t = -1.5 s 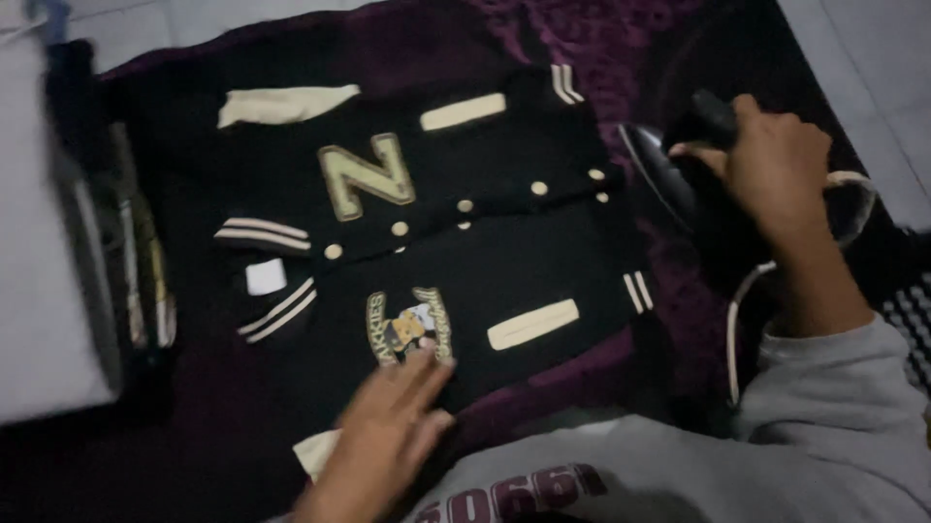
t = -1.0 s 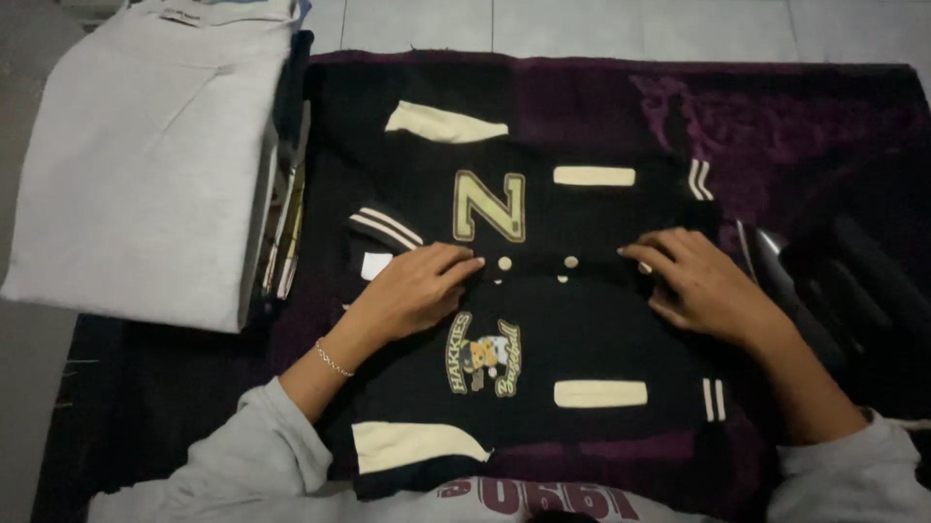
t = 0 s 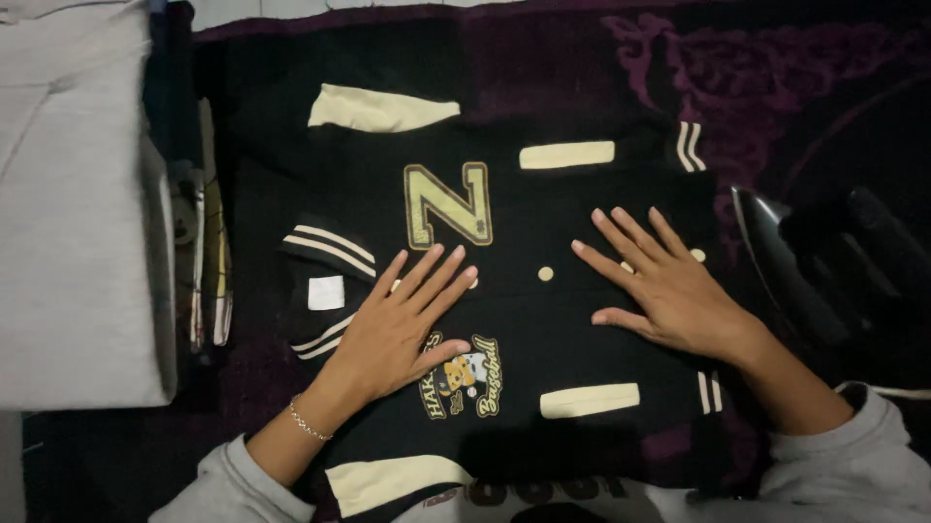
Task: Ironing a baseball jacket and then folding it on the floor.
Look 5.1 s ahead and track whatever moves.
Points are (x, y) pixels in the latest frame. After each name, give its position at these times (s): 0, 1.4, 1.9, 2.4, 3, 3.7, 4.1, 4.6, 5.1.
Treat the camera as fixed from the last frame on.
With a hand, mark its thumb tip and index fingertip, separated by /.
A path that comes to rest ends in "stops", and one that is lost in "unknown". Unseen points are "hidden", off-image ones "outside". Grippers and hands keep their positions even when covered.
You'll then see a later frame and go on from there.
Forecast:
black corded clothes iron: (829, 276) (829, 276) (829, 276) (665, 247) (340, 188) (463, 174) (439, 184) (457, 179) (489, 194)
left hand: (473, 351)/(474, 268) (473, 344)/(471, 263) (468, 335)/(465, 254) (364, 233)/(281, 177) (375, 248)/(276, 189) (374, 245)/(279, 184) (376, 252)/(358, 185) (376, 253)/(356, 190) (374, 276)/(419, 242)
right hand: (595, 322)/(579, 246) (857, 177)/(834, 170) (855, 235)/(861, 216) unknown

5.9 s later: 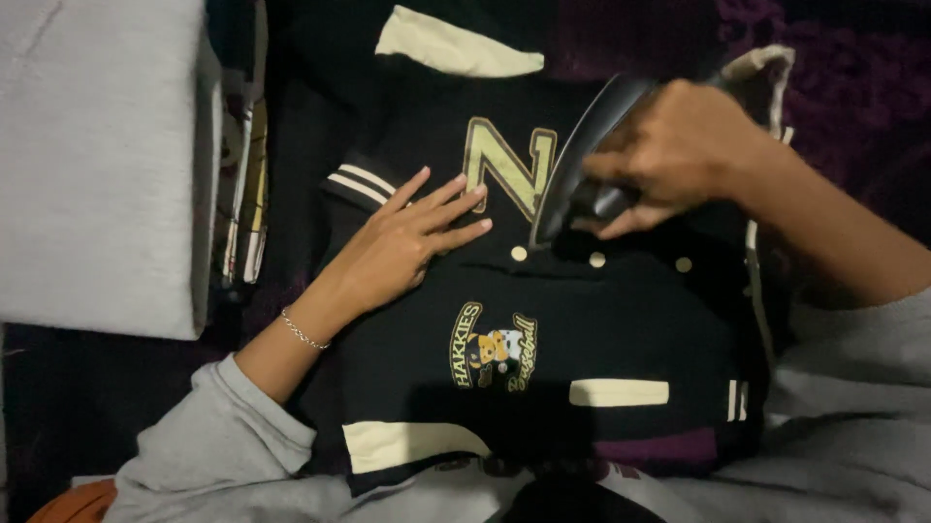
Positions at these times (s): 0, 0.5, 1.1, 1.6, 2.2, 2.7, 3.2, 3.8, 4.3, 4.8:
black and cream baseball jacket: (553, 264) (553, 264) (553, 264) (553, 264) (553, 264) (553, 264) (543, 261) (534, 253) (520, 203) (532, 198)
black corded clothes iron: (604, 163) (687, 170) (929, 114) (857, 184) stops
left hand: (425, 252)/(492, 222) (461, 263)/(505, 221) (487, 282)/(517, 229) (498, 290)/(522, 231) (493, 292)/(521, 229) (479, 289)/(503, 225) (363, 490)/(325, 475) (328, 486)/(288, 487) (338, 190)/(326, 188) (346, 383)/(306, 385)
right hand: (612, 232)/(604, 166) (662, 202)/(707, 156) (922, 109)/outside (855, 125)/outside (649, 176)/(660, 132) (698, 240)/(706, 186) (679, 423)/(685, 377) (690, 389)/(687, 357) (696, 246)/(700, 227) (679, 246)/(686, 233)

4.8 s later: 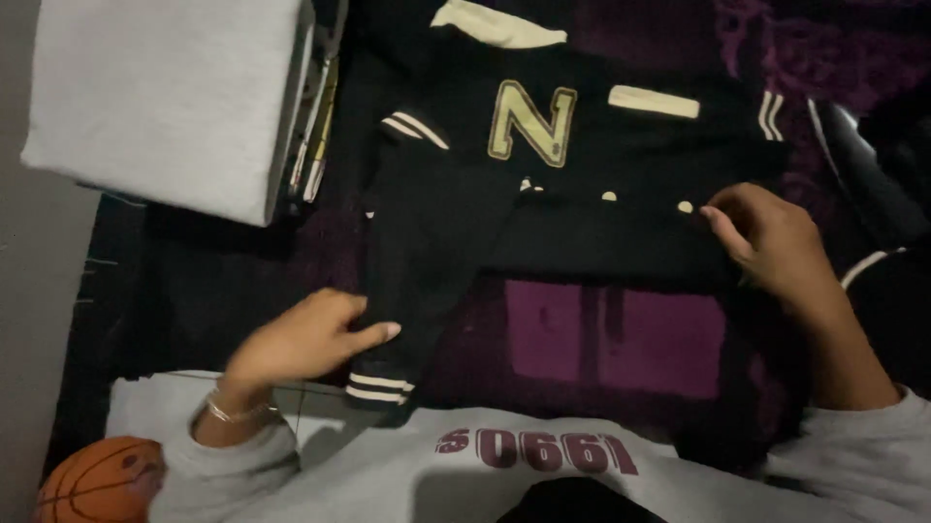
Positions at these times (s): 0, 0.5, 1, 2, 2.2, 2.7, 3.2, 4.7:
black and cream baseball jacket: (567, 167) (573, 169) (579, 167) (602, 147) stops
left hand: (392, 321)/(357, 323) (448, 155)/(439, 105) (392, 251)/(366, 257) (542, 292)/(568, 208) (543, 290)/(569, 203) (546, 283)/(575, 198) (583, 278)/(602, 202) (483, 286)/(492, 217)
right hand: (708, 215)/(715, 205) (746, 225)/(748, 219) (778, 272)/(778, 239) (571, 280)/(557, 254) (569, 281)/(552, 259) (653, 189)/(651, 189) outside (691, 256)/(730, 184)

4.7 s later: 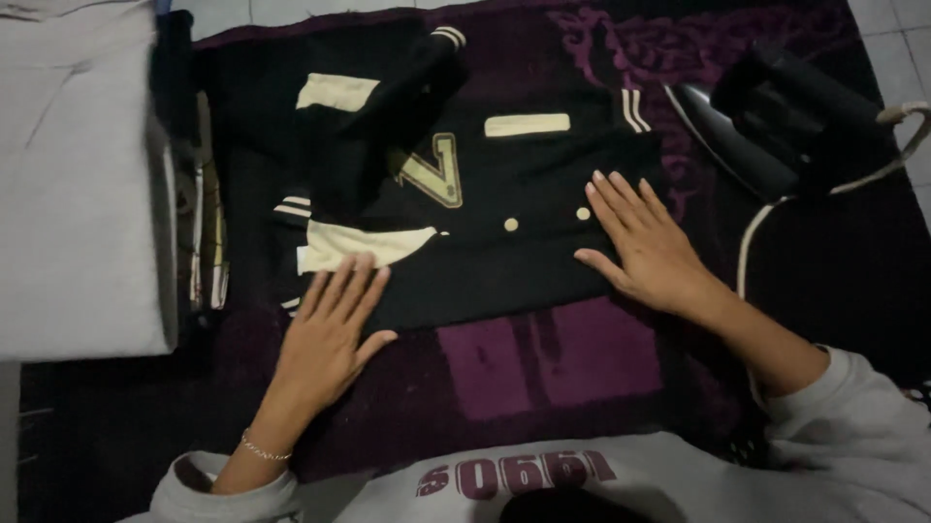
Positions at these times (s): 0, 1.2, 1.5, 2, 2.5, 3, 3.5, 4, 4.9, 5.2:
black corded clothes iron: (775, 123) (613, 138) (483, 224) (439, 259) (436, 257) (441, 254) (432, 260) (425, 272) (422, 264) (427, 275)
left hand: (397, 337)/(387, 270) (319, 318)/(273, 284) (316, 309)/(290, 301) (303, 304)/(301, 319) stops
right hand: (580, 257)/(592, 186) (596, 162)/(649, 133) (406, 276)/(452, 222) (367, 302)/(392, 258) (361, 295)/(388, 254) (368, 284)/(387, 246) (365, 302)/(379, 265) (369, 324)/(373, 286) (359, 306)/(367, 269) (368, 329)/(372, 291)

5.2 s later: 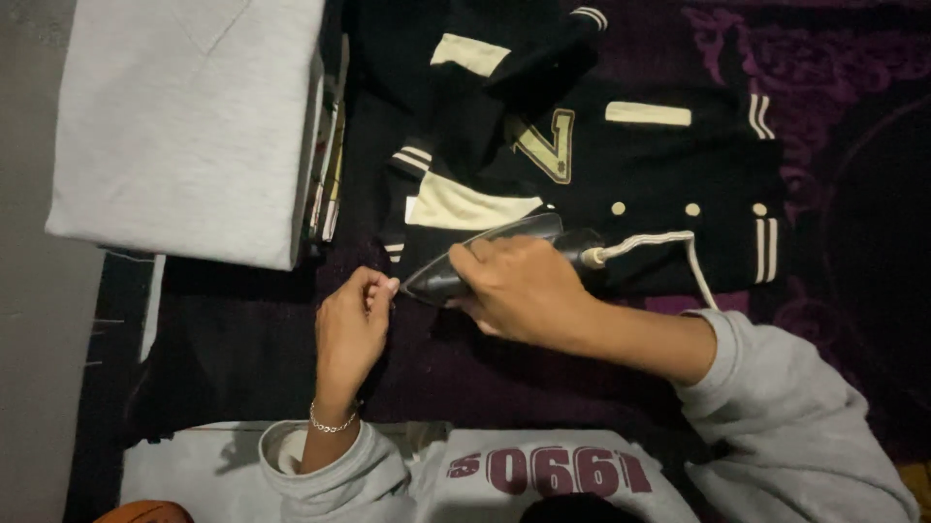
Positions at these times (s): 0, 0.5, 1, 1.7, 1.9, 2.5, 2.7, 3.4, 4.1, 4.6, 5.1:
black corded clothes iron: (498, 264) (493, 254) (491, 248) (490, 252) (493, 257) (539, 267) (508, 253) (517, 235) (517, 216) (641, 286) (618, 261)
left hand: (390, 278)/(383, 289) (390, 279)/(382, 290) (387, 281)/(382, 292) (387, 283)/(380, 294) (388, 283)/(381, 292) (387, 283)/(380, 293) (387, 284)/(379, 293) (385, 286)/(378, 295) (387, 289)/(380, 296) (392, 271)/(389, 258) (513, 288)/(502, 216)
right hand: (459, 308)/(473, 271) (451, 288)/(470, 253) (447, 270)/(470, 238) (447, 277)/(472, 242) (449, 291)/(471, 252) (489, 281)/(520, 246) (460, 269)/(491, 238) (482, 245)/(518, 220) (471, 221)/(504, 195) (594, 289)/(642, 276) (571, 273)/(614, 247)

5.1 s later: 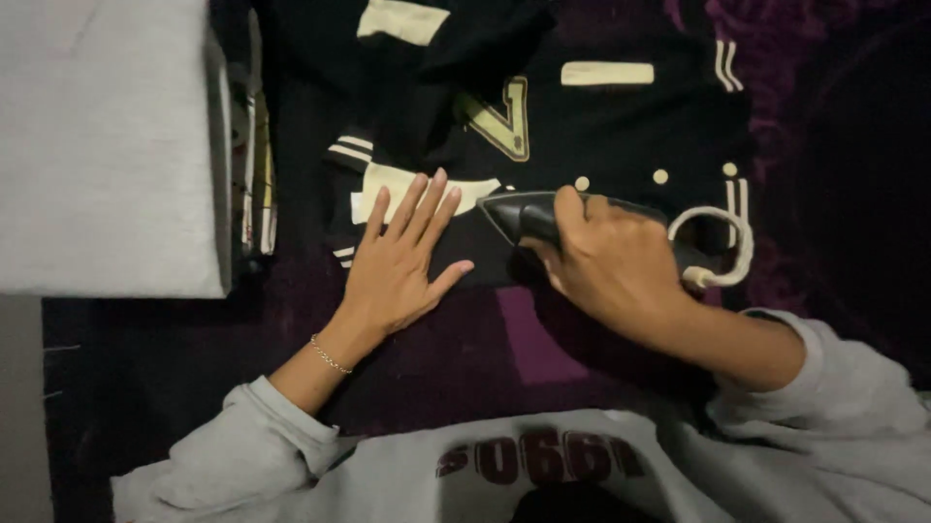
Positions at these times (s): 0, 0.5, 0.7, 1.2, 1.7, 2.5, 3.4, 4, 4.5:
black corded clothes iron: (579, 230) (715, 250) (635, 239) (799, 239) (783, 242) (744, 97) (638, 80) (784, 11) (845, 12)
left hand: (472, 265)/(453, 188) (477, 264)/(461, 186) (478, 262)/(462, 185) (480, 259)/(464, 181) (587, 272)/(600, 196) (578, 275)/(591, 197) (570, 281)/(585, 204) (572, 288)/(585, 210) (475, 226)/(476, 201)
right hand: (530, 246)/(573, 214) (685, 256)/(736, 242) (597, 250)/(642, 233) (768, 253)/(827, 243) (759, 248)/(825, 247) (724, 132)/(793, 88) (600, 119)/(648, 57) (737, 8)/outside outside

